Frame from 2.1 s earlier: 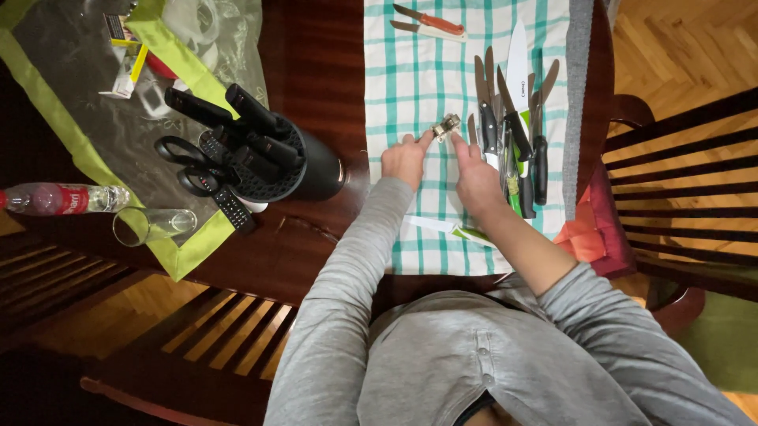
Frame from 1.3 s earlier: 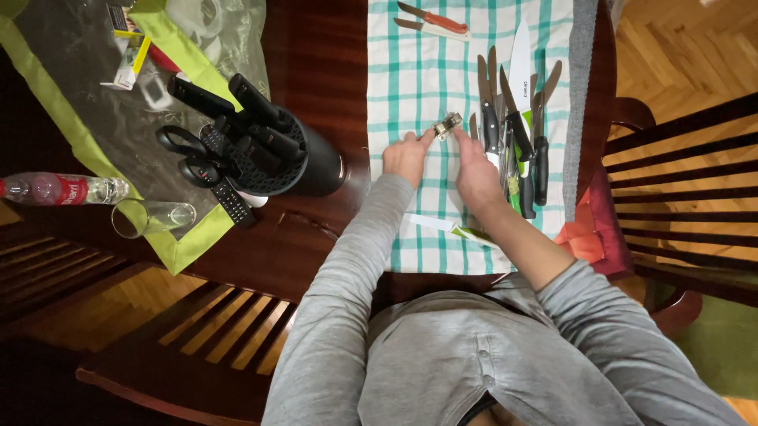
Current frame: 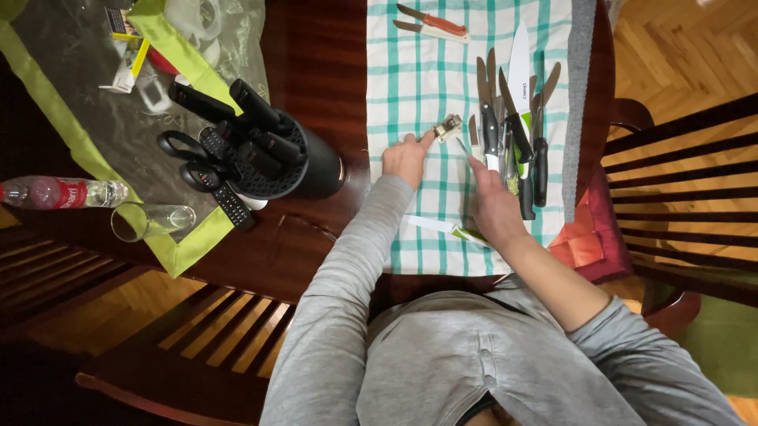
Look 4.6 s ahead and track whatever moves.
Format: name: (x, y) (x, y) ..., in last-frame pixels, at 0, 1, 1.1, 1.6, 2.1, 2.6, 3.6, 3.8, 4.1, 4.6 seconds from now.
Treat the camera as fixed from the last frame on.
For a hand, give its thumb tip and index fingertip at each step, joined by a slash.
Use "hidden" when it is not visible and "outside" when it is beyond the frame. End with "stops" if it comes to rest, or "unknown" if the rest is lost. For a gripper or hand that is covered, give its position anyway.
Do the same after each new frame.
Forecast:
white-handled paring knife: (469, 156) (449, 124) (449, 125) (462, 146) (457, 133) (449, 125) (464, 146) (456, 131) (449, 123) (455, 135)
right hand: (484, 202)/(471, 160) (463, 161)/(449, 125) (464, 162)/(449, 126) (477, 187)/(464, 148) (470, 171)/(455, 131) (463, 163)/(449, 126) (480, 189)/(466, 148) (468, 167)/(451, 129) (461, 160)/(448, 124) (471, 176)/(455, 137)

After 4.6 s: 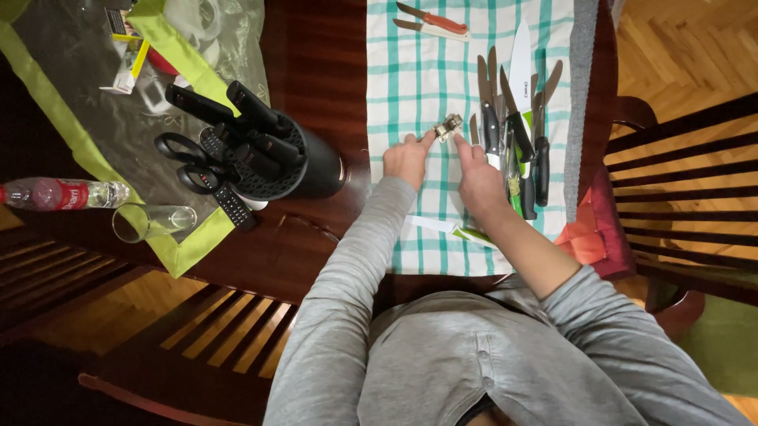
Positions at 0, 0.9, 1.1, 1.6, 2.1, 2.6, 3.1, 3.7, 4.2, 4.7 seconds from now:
white-handled paring knife: (456, 135) (455, 129) (450, 123) (454, 136) (468, 152) (449, 121) (454, 133) (472, 72) (438, 3) (434, 7)
right hand: (472, 176)/(456, 136) (468, 166)/(452, 131) (464, 159)/(449, 124) (469, 171)/(454, 136) (483, 195)/(470, 157) (463, 159)/(450, 124) (469, 172)/(452, 135) (487, 95)/(485, 78) (453, 17)/outside (468, 33)/(466, 44)

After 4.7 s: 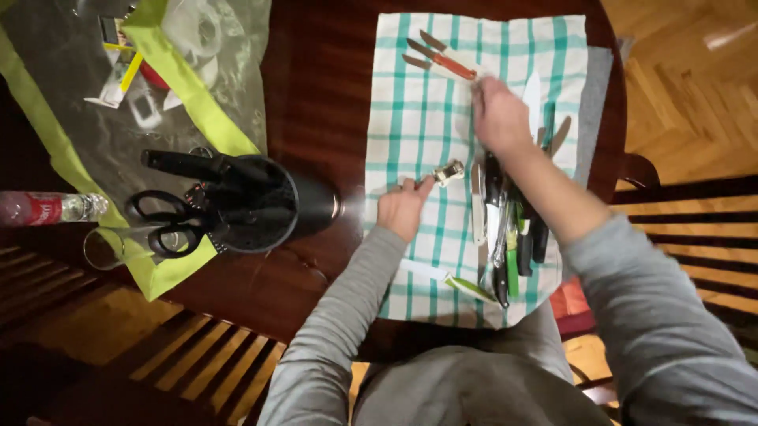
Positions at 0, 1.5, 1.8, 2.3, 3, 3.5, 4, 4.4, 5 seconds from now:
white-handled paring knife: (477, 198) (483, 199) (476, 204) (459, 181) (459, 182) (467, 201) (461, 180) (453, 172) (461, 194)
right hand: (479, 90)/(476, 99) (475, 217)/(478, 218) (477, 228)/(476, 196) (468, 217)/(458, 182) (470, 219)/(457, 183) (480, 245)/(469, 205) (468, 222)/(458, 180) (462, 212)/(451, 174) (476, 238)/(465, 197)

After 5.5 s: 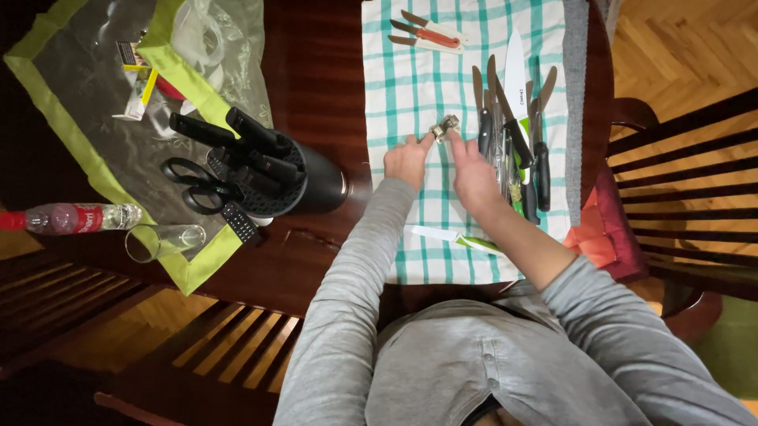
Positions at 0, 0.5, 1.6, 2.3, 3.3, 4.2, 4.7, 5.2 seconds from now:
white-handled paring knife: (450, 131) (445, 125) (448, 126) (446, 127) (453, 130) (454, 142) (462, 144) (445, 126)
right hand: (465, 170)/(449, 131) (461, 163)/(446, 127) (463, 168)/(446, 126) (462, 164)/(445, 127) (468, 171)/(452, 130) (473, 180)/(455, 143) (480, 190)/(463, 147) (461, 163)/(444, 126)

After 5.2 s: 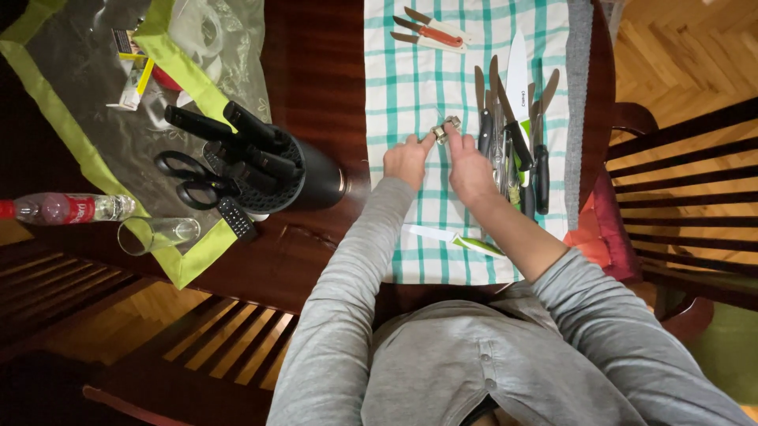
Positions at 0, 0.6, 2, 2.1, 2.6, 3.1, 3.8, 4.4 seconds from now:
white-handled paring knife: (448, 125) (455, 142) (450, 131) (452, 134) (461, 155) (450, 127) (453, 139) (477, 110)
right hand: (462, 164)/(446, 126) (474, 183)/(457, 143) (469, 170)/(451, 133) (470, 173)/(453, 135) (483, 198)/(465, 160) (464, 169)/(447, 128) (471, 180)/(455, 141) (492, 137)/(484, 114)

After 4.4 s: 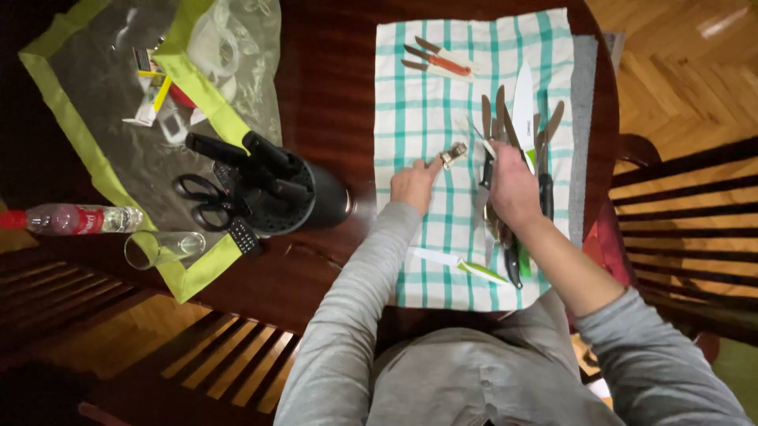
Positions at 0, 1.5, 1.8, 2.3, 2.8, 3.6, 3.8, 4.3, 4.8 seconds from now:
white-handled paring knife: (484, 141) (450, 41) stops
black-handled table knife: (488, 140) (488, 140) (490, 138) (486, 152) (461, 159) (461, 164) (464, 170) (480, 181) (458, 158)
right hand: (499, 166)/(491, 144) (496, 179)/(484, 170) (490, 174)/(484, 171) (496, 183)/(495, 164) (476, 195)/(463, 162) (477, 204)/(460, 165) (482, 210)/(466, 172) (502, 226)/(487, 184) (473, 198)/(458, 160)

